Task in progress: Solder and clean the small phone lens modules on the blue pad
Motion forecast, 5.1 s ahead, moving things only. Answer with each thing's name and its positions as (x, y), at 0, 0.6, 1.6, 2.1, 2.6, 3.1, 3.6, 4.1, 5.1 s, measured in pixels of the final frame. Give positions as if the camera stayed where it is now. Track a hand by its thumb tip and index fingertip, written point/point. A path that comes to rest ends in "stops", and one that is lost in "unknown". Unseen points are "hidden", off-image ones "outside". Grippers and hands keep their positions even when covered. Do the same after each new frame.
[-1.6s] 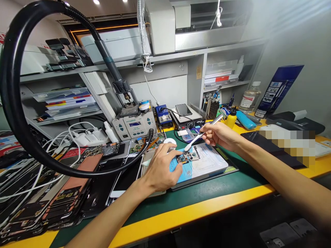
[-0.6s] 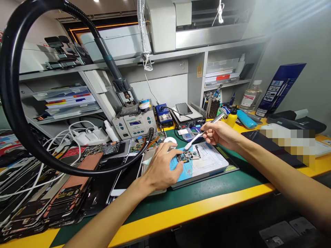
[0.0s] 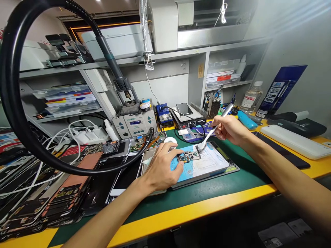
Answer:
white cleaning brush: (215, 128) (212, 129) (211, 129) (212, 128) (212, 128) (212, 127) (212, 127) (212, 128) (202, 133)
left hand: (181, 162)/(184, 153) (181, 163)/(183, 153) (191, 162)/(189, 152) (195, 159)/(193, 153) (196, 157)/(191, 153) (196, 157)/(191, 154) (196, 158)/(191, 154) (194, 163)/(190, 149) (180, 160)/(182, 152)
right hand: (211, 125)/(219, 124) (207, 127)/(213, 127) (207, 127)/(212, 127) (209, 124)/(212, 125) (209, 125)/(212, 126) (209, 125)/(212, 126) (208, 125)/(212, 126) (208, 125)/(213, 126) (196, 130)/(202, 134)

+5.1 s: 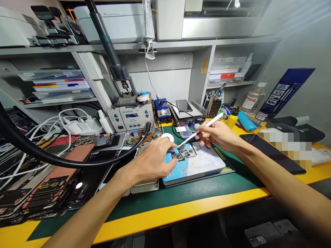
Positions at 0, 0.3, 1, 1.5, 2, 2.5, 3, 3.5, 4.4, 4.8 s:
white cleaning brush: (200, 131) (200, 131) (202, 130) (200, 131) (203, 130) (201, 131) (203, 129) (201, 131) (203, 129) (207, 128)
left hand: (176, 158)/(178, 150) (175, 158)/(177, 150) (175, 158)/(177, 150) (179, 159)/(177, 151) (180, 157)/(179, 150) (184, 157)/(180, 150) (176, 160)/(179, 150) (183, 158)/(181, 150) (179, 159)/(177, 145) (177, 159)/(177, 147)
right hand: (194, 128)/(200, 132) (195, 128)/(201, 132) (195, 127)/(202, 131) (195, 126)/(201, 132) (196, 127)/(205, 131) (195, 126)/(204, 131) (195, 126)/(206, 130) (195, 127)/(205, 131) (196, 126)/(205, 130) (198, 125)/(209, 128)

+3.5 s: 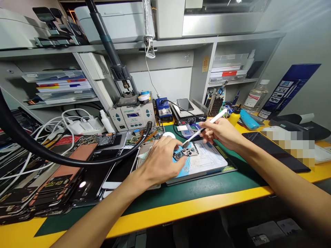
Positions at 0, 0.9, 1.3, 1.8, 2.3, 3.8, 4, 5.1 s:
white cleaning brush: (203, 130) (205, 127) (209, 126) (206, 131) (203, 131) (204, 130) (207, 128) (204, 128)
left hand: (184, 156)/(182, 148) (181, 157)/(179, 144) (179, 158)/(179, 146) stops

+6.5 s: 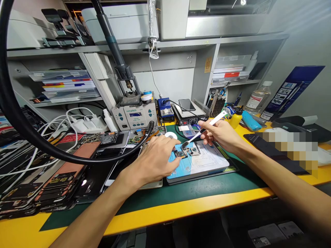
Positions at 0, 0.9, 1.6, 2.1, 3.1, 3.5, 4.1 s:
white cleaning brush: (205, 129) (205, 129) (215, 125) (214, 125) (214, 125) (213, 125) (206, 128)
left hand: (178, 156)/(179, 145) (177, 156)/(178, 145) (184, 165)/(188, 161) (188, 170)/(194, 160) (190, 170)/(197, 159) (175, 153)/(183, 147) (172, 158)/(179, 148)
right hand: (197, 122)/(203, 130) (198, 122)/(205, 128) (207, 120)/(215, 126) (205, 120)/(215, 127) (207, 120)/(215, 127) (204, 117)/(215, 125) (199, 119)/(207, 129)

